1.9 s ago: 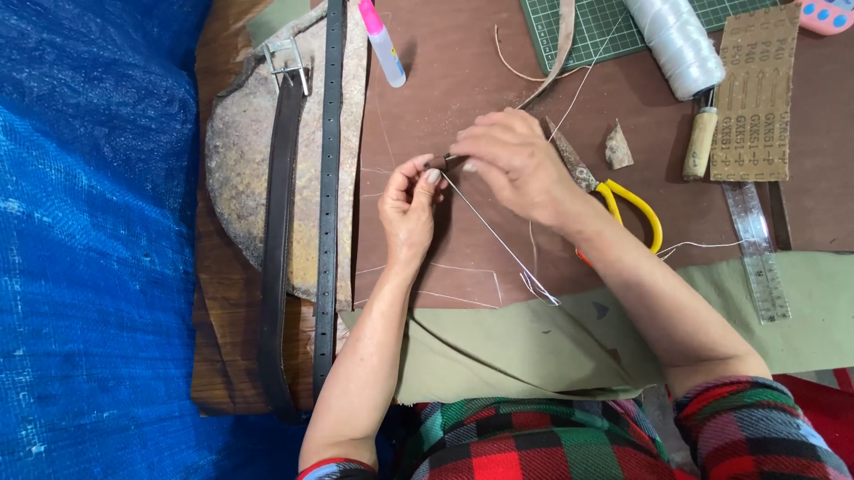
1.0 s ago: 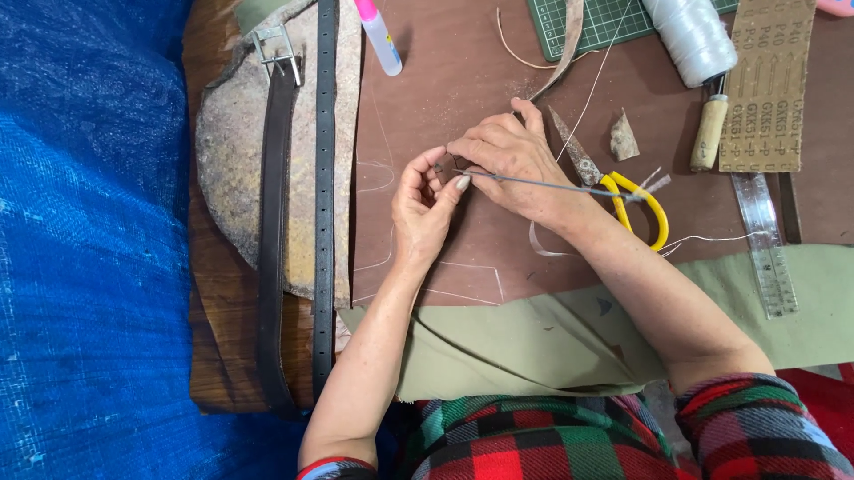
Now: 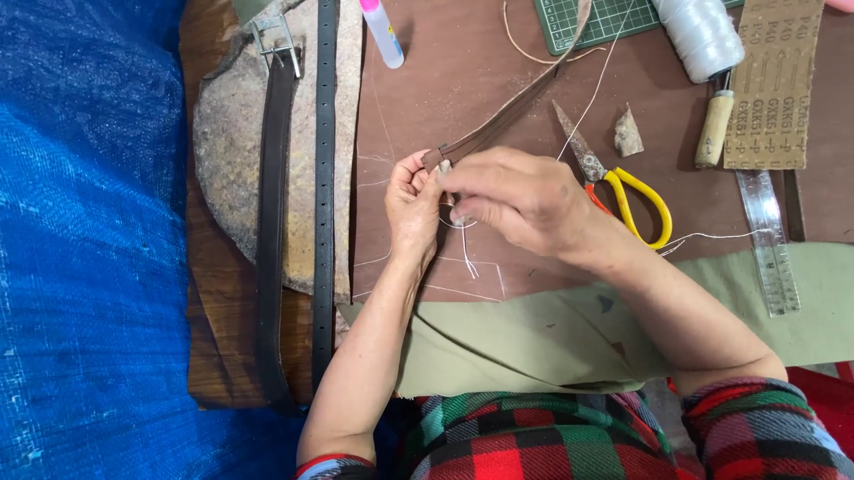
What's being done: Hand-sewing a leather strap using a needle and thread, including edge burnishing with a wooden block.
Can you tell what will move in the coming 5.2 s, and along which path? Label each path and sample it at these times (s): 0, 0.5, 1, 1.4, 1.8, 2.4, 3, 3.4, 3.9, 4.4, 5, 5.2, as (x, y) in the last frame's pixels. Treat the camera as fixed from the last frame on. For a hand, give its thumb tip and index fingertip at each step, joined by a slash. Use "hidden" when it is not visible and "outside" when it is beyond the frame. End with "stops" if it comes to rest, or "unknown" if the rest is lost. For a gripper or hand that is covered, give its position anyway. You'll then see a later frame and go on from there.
brown leather strap: (544, 80) (547, 78) (547, 80) (548, 80) (550, 83) (550, 82) (551, 70) (548, 73) (501, 23) (523, 52) (523, 60) (524, 62)
long steel needle: (454, 197) (470, 177) (471, 168) (476, 160) (487, 148) (498, 138) (461, 146) (456, 139) (450, 143) (444, 146) (462, 123) (467, 117)
left hand: (442, 162)/(429, 152) (443, 164)/(432, 150) (443, 166)/(433, 153) (441, 165)/(432, 151) (443, 163)/(434, 151) (444, 162)/(435, 152) (444, 165)/(434, 155) (442, 164)/(433, 154) (433, 173)/(424, 163) (451, 184)/(442, 183) (447, 180)/(452, 181) (442, 188)/(449, 179)
right hand: (453, 199)/(438, 183) (464, 180)/(456, 176) (480, 164)/(469, 167) (493, 155)/(486, 160) (535, 117)/(527, 123) (561, 99)/(556, 124) (640, 46)/(644, 47) (724, 104)/(729, 102) (570, 20)/(524, 59) (513, 51)/(541, 33) (448, 132)/(453, 145) (453, 128)/(458, 140)

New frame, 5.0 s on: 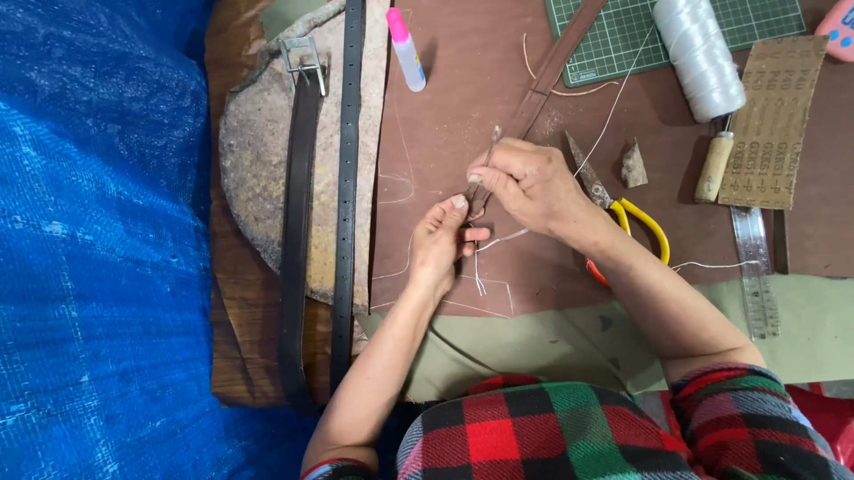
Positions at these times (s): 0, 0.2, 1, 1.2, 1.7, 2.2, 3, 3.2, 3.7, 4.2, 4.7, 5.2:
long steel needle: (486, 163) (489, 156) (482, 168) (481, 175) (477, 183) (477, 185) (474, 182) (475, 183) (477, 184) (480, 185) (477, 188) (480, 193)
sandpaper sheet: (770, 123) (770, 123) (770, 123) (770, 123) (770, 123) (770, 123) (770, 123) (770, 123) (770, 123) (760, 101) (786, 125) (801, 128)
spool of white thread: (699, 56) (699, 56) (699, 56) (699, 56) (699, 56) (699, 56) (699, 56) (699, 56) (699, 56) (699, 56) (657, 53) (647, 58)
small tool with pale wooden handle: (714, 165) (714, 165) (714, 165) (714, 165) (717, 156) (702, 155) (702, 155) (702, 155) (702, 155) (708, 139) hidden hidden
left hand: (462, 202)/(466, 201) (457, 208)/(462, 198) (489, 176)/(489, 165) (489, 182)/(487, 173) (490, 184)/(488, 179) (483, 189)/(479, 188) (481, 189)/(480, 185) (486, 189)/(489, 186) (491, 194)/(489, 187) (483, 195)/(482, 191) (482, 196)/(478, 194) (487, 200)/(480, 200)
right hand: (472, 171)/(476, 181) (477, 166)/(480, 175) (489, 200)/(492, 203) (571, 199)/(568, 183) (682, 182)/(722, 159) (774, 172)/(771, 156) (801, 162)/(796, 147) (769, 157)/(765, 146) (660, 164)/(655, 155) (679, 128)/(704, 106) (633, 109)/(676, 71) (644, 143)/(671, 116)

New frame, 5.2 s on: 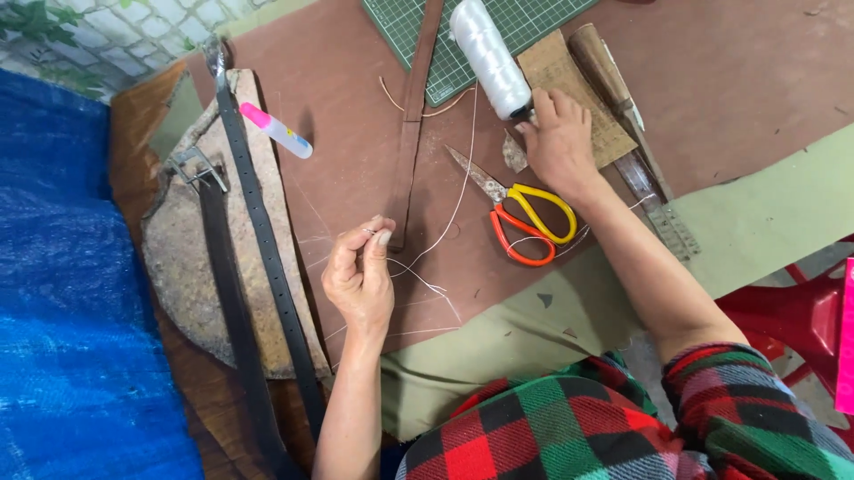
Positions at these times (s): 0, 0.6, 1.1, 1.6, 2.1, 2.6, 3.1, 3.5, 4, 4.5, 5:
long steel needle: (372, 231) (370, 229) (368, 228) (361, 231) (365, 227) (366, 225) (367, 224) hidden hidden hidden (424, 188)
chisel with thick wooden handle: (624, 109) (624, 84) (447, 185) (393, 202) (461, 183) (403, 209) (399, 206) (420, 211) (435, 210) (453, 197) (516, 167)
sandpaper sheet: (571, 93) (503, 134) stops
left hand: (382, 234)/(374, 237) (379, 229)/(379, 224) (375, 234)/(370, 229) (369, 236)/(364, 232) (373, 234)/(369, 230) (375, 232)/(376, 231) (377, 230)/(372, 224) (363, 243)/(362, 250) (401, 238)/(384, 239) (393, 234)/(383, 235) (403, 229)/(387, 242)
right hand: (523, 128)/(533, 99) (615, 89)/(646, 83) (477, 214)/(445, 161) (447, 228)/(399, 181) (476, 227)/(458, 203) (439, 232)/(383, 196) (441, 237)/(400, 187) (442, 229)/(415, 188) (452, 231)/(430, 189) (465, 220)/(450, 173) (518, 185)/(521, 141)

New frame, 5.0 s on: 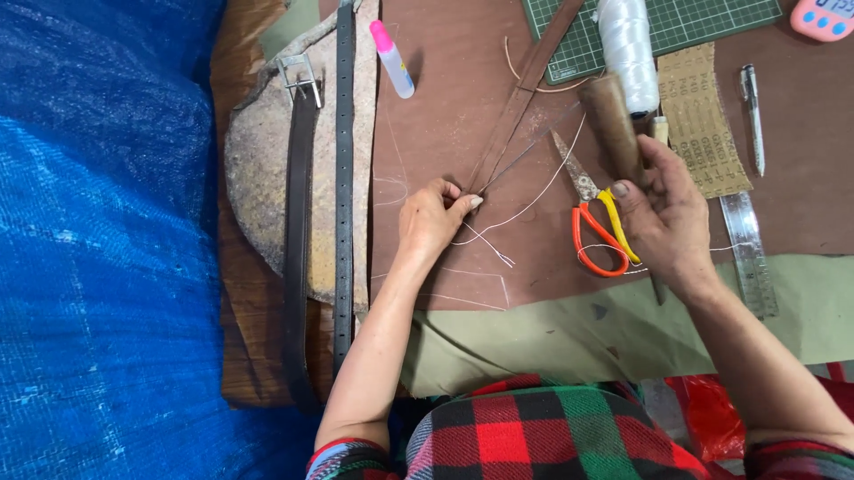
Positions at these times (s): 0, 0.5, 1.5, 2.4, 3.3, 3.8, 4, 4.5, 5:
long steel needle: (514, 163) (501, 132) (418, 102) (436, 121) (434, 127) (433, 123) (436, 112) (536, 205) (501, 203)
chisel with thick wooden handle: (630, 167) (570, 186) (551, 243) (549, 254) (593, 199) (793, 131) (789, 129) (788, 142) (788, 142)
left hand: (478, 197)/(457, 205) (470, 194)/(463, 191) (434, 181)/(436, 172) (451, 196)/(454, 188) (452, 194)/(456, 181) (454, 192)/(458, 184) (456, 192)/(459, 183) (468, 195)/(483, 182) (464, 190)/(443, 171)
right hand: (622, 186)/(642, 142) (563, 190)/(578, 164) (540, 262)/(538, 219) (537, 269)/(546, 225) (575, 220)/(587, 214) (777, 125)/(803, 111) (775, 122)/(808, 104) (687, 115)/(608, 136) (547, 225)/(532, 217)

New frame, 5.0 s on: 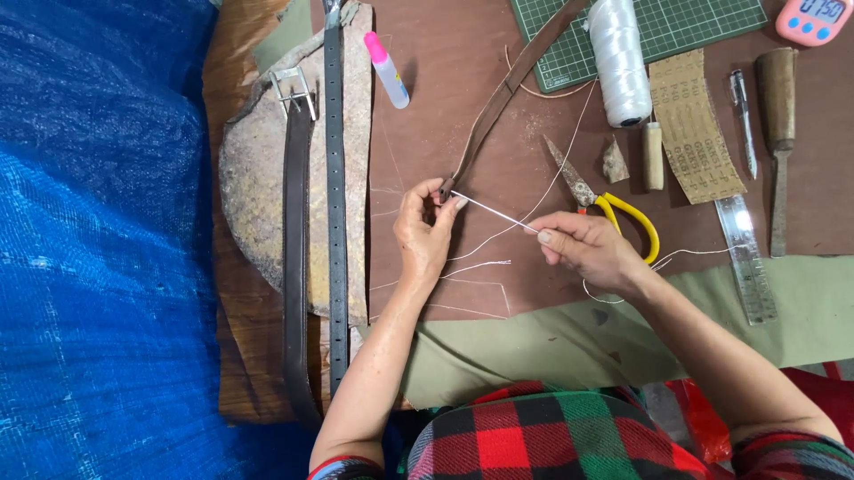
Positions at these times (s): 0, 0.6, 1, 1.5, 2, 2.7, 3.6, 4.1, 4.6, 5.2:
brown leather strap: (508, 88) (505, 91) (506, 95) (505, 97) (506, 99) (512, 98) (521, 94) (514, 108) (513, 103) (518, 94)
long steel needle: (496, 212) (511, 209) (493, 191) (472, 175) hidden hidden (485, 155) (462, 172) hidden hidden
left hand: (459, 200)/(438, 182) (441, 192)/(429, 181) (430, 189)/(425, 183) (429, 187)/(424, 184) stops
right hand: (543, 234)/(528, 226) (581, 234)/(575, 222) (520, 229)/(526, 224) (520, 171)/(523, 171) (526, 134)/(522, 151) (488, 195)/(488, 205) (536, 112)/(522, 123) (517, 64)/(474, 127) (456, 125)/(466, 124) (461, 109)/(455, 166)

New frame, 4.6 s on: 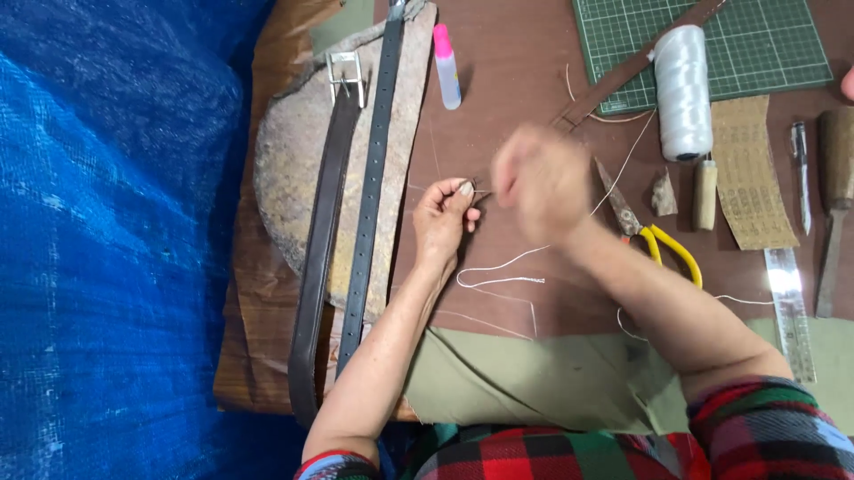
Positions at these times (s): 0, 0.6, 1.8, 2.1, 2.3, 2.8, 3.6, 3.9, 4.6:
brown leather strap: (571, 117) (576, 110) (571, 116) (585, 103) (571, 116) (571, 113) (577, 117) (571, 114) (640, 85)
long steel needle: hidden hidden (585, 170) hidden hidden hidden (536, 184) (534, 175) hidden
left hand: (469, 186)/(466, 184) (466, 186)/(463, 182) (474, 190)/(469, 182) (472, 190)/(469, 185) (471, 189)/(468, 183) (467, 188)/(465, 181) (466, 187)/(464, 182) (468, 184)/(465, 176) (523, 170)/(516, 162)
right hand: (524, 124)/(534, 125) (538, 107)/(516, 167) (556, 124)/(509, 163) (565, 88)/(521, 165) (513, 125)/(499, 189) (507, 129)/(497, 177) (494, 148)/(483, 176) (506, 133)/(479, 183) (669, 119)/(598, 141)

